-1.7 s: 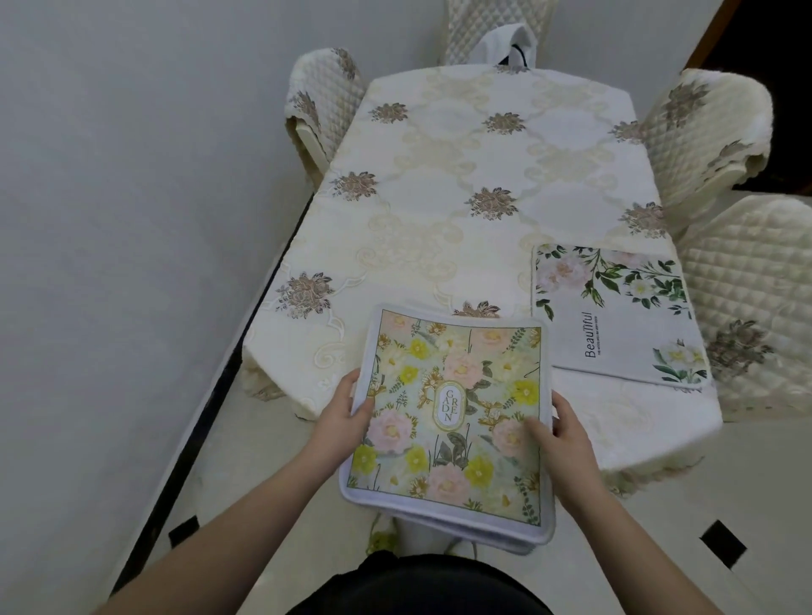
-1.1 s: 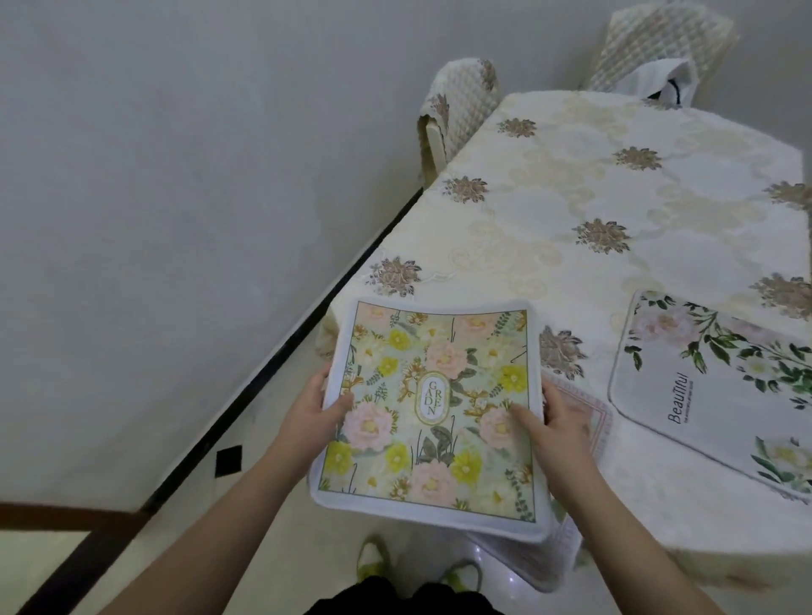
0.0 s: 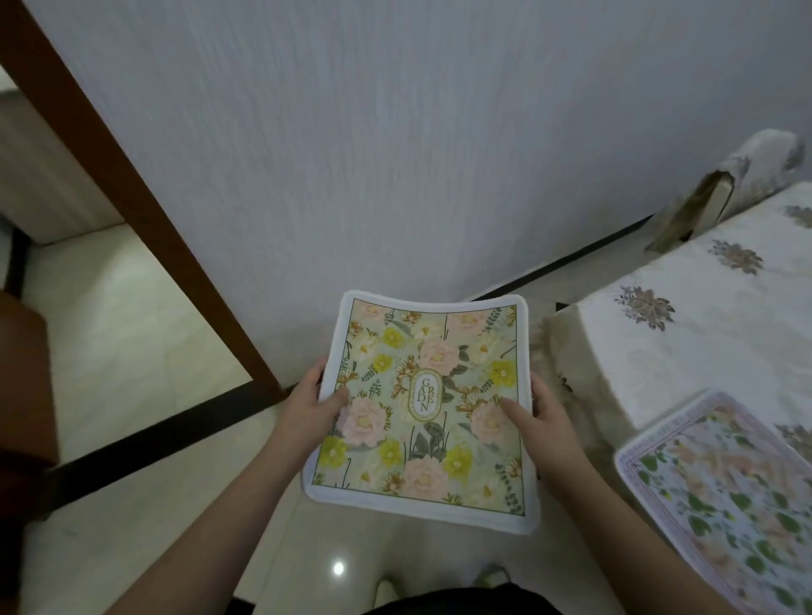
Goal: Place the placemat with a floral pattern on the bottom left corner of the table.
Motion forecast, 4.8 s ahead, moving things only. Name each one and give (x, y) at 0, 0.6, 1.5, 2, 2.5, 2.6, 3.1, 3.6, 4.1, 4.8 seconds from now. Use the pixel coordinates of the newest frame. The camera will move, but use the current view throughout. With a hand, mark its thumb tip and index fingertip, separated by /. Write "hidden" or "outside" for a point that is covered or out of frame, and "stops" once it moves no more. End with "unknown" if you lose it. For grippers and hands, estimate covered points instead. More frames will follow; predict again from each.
yellow-green floral placemat: (426, 396) (449, 329) (463, 239) (492, 219) (545, 205) (553, 202) (584, 188) (608, 177) (659, 190) (719, 243)
left hand: (346, 385)/(342, 360) (382, 313)/(380, 295) (413, 216)/(413, 203) (448, 196)/(452, 183) (507, 176)/(509, 167) (515, 173)/(516, 164) (549, 156)/(553, 146) (578, 150)/(583, 144) (637, 159)/(644, 155) (731, 203)/(741, 205)
right hand: (502, 400)/(501, 373) (516, 330)/(516, 310) (514, 247)/(514, 229) (540, 231)/(547, 216) (590, 223)/(598, 207) (598, 218)/(606, 206) (627, 207)/(636, 197) (643, 195)/(654, 187) (692, 211)/(706, 206) (727, 271)/(743, 281)

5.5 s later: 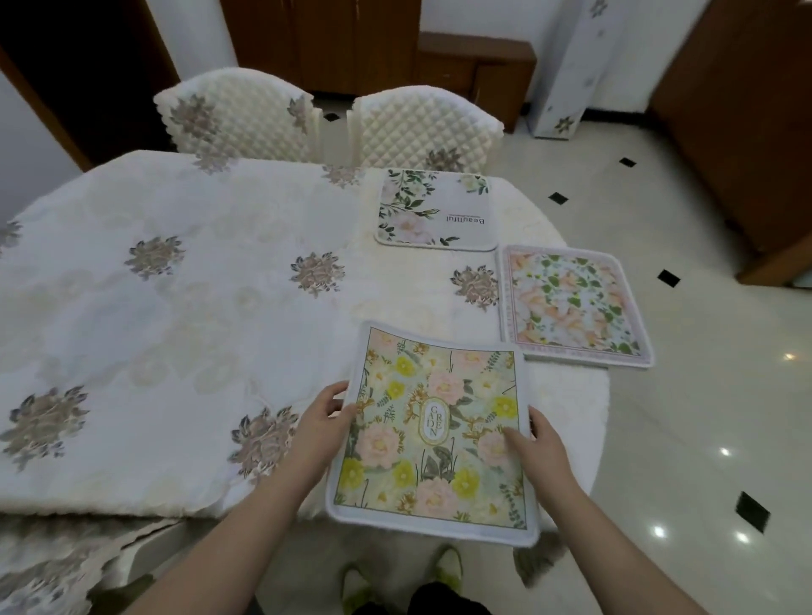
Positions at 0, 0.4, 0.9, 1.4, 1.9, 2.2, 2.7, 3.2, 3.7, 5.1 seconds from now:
left hand: (354, 400)/(352, 383) (367, 408)/(366, 397) (350, 406)/(350, 400) (353, 405)/(350, 393) (355, 410)/(356, 399) (353, 397)/(344, 377) (417, 384)/(416, 360) (415, 384)/(408, 350) (392, 374)/(381, 341) (402, 431)/(392, 390)
right hand: (508, 428)/(510, 409) (527, 426)/(526, 407) (519, 420)/(515, 406) (520, 422)/(523, 400) (520, 426)/(523, 403) (507, 416)/(509, 397) (426, 379)/(428, 358) (435, 378)/(444, 350) (480, 384)/(494, 356) (480, 425)/(487, 397)

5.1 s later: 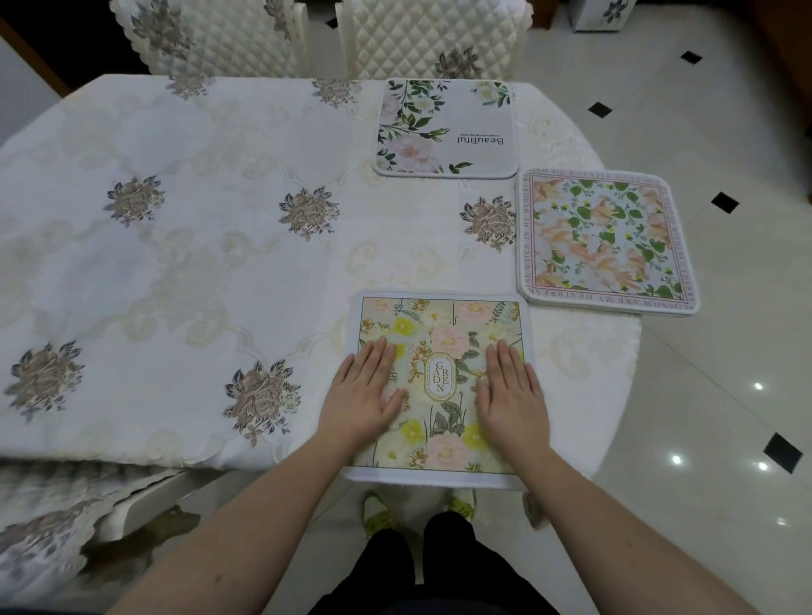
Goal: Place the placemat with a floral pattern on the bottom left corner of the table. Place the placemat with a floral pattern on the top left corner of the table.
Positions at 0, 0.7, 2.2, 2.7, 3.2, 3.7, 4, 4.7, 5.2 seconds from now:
yellow-green floral placemat: (440, 378) (442, 373) (427, 351) stops
left hand: (399, 387)/(388, 343) (419, 435)/(417, 399) (367, 447)/(366, 406) (524, 462)/(521, 414) (701, 506)/(673, 427) (737, 472)/(708, 427) (793, 450)/(762, 406) outside outside
right hand: (485, 380)/(495, 348) (440, 423)/(455, 388) (504, 472)/(519, 430) (598, 494)/(623, 452) (732, 542)/(747, 494) (797, 524)/(811, 503) outside outside outside

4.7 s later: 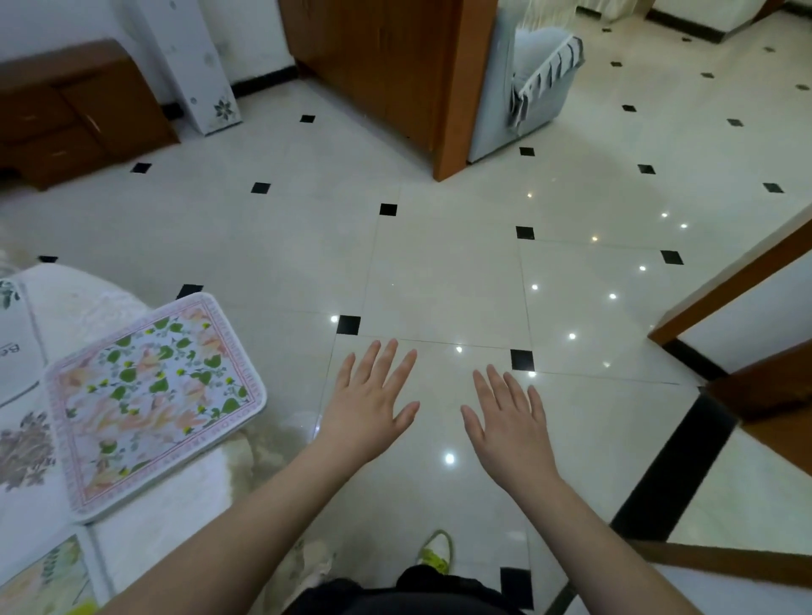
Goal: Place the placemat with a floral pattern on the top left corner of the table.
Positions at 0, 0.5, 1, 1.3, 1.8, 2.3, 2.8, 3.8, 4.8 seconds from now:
left hand: (417, 398)/(409, 346) (378, 319)/(362, 279) (278, 282)/(262, 264) (210, 304)/(188, 299) (135, 339)/(116, 360) (129, 357)/(96, 396) (176, 397)/(141, 430) (180, 394)/(154, 417) (162, 397)/(154, 454)
right hand: (472, 407)/(480, 368) (430, 314)/(435, 289) (305, 252)/(311, 236) (221, 258)/(223, 246) (121, 289)/(107, 292) (108, 327)/(85, 345) (150, 374)/(124, 387) (160, 347)/(141, 366) (151, 338)/(115, 345)

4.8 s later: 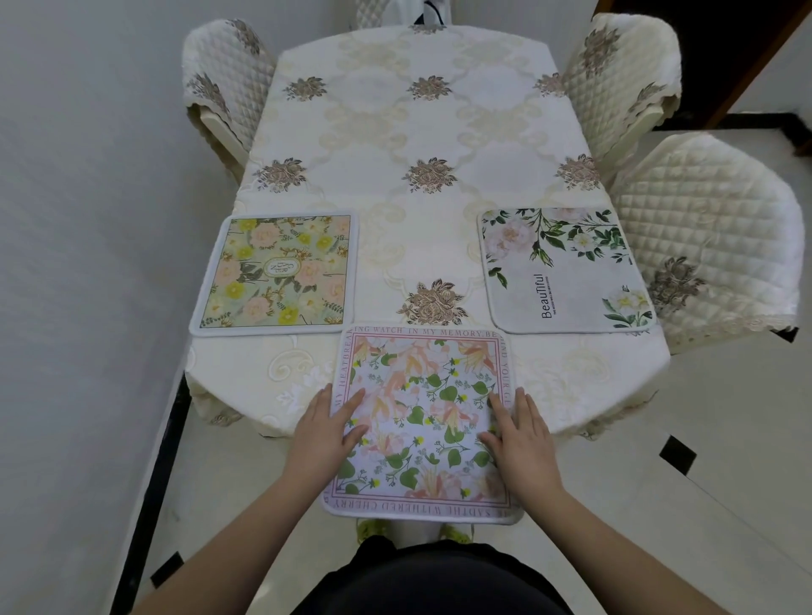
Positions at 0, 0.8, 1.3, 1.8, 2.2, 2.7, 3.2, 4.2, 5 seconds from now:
pink-bordered lily and green leaf placemat: (422, 415) (423, 416) (425, 414) (423, 381) (374, 402) (200, 510) outside outside outside
left hand: (367, 421)/(357, 386) (352, 410)/(335, 362) (348, 410)/(336, 367) (335, 388)/(310, 343) (280, 427)/(247, 385) (99, 555)/(48, 514) outside outside outside
right hand: (482, 427)/(496, 391) (498, 410)/(515, 376) (491, 409)/(504, 367) (499, 366)/(517, 318) (446, 370)/(453, 317) (290, 448)/(293, 387) (116, 547)/(121, 468) (49, 383)/(21, 334) outside

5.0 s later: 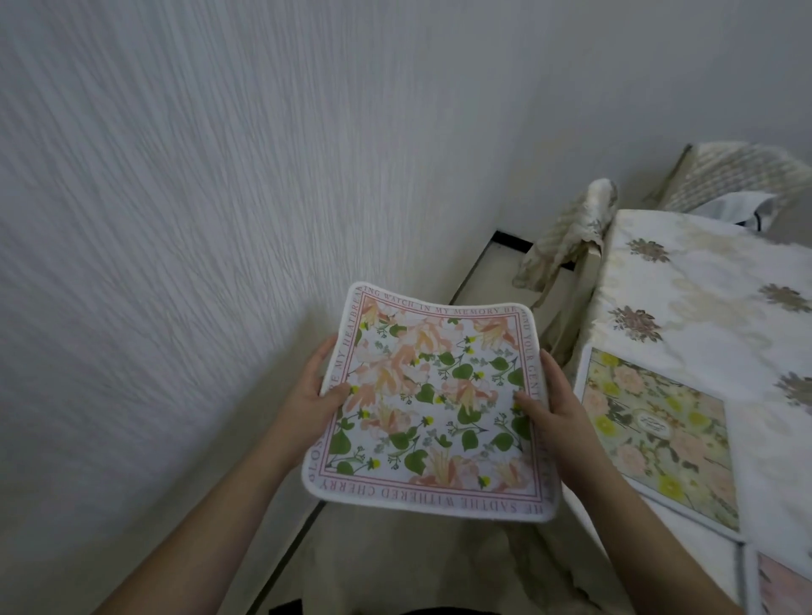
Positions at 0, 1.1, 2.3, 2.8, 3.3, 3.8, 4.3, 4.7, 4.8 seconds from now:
pink-bordered lily and green leaf placemat: (433, 399) (520, 300) (562, 216) (569, 196) (573, 175) (599, 172) (644, 178) (675, 202) (679, 206)
left hand: (351, 385)/(341, 335) (461, 278)/(461, 242) (517, 198)/(518, 177) (526, 181)/(528, 160) (536, 161)/(539, 143) (565, 156)/(569, 139) (613, 158)/(624, 143) (654, 180)/(671, 170) (663, 184)/(682, 176)
right hand: (517, 393)/(536, 349) (586, 308)/(608, 282) (613, 224)/(636, 211) (616, 202)/(640, 188) (618, 180)/(643, 169) (641, 182)/(666, 171) (685, 195)/(714, 190) (706, 224)/(741, 222) (707, 228)/(743, 228)

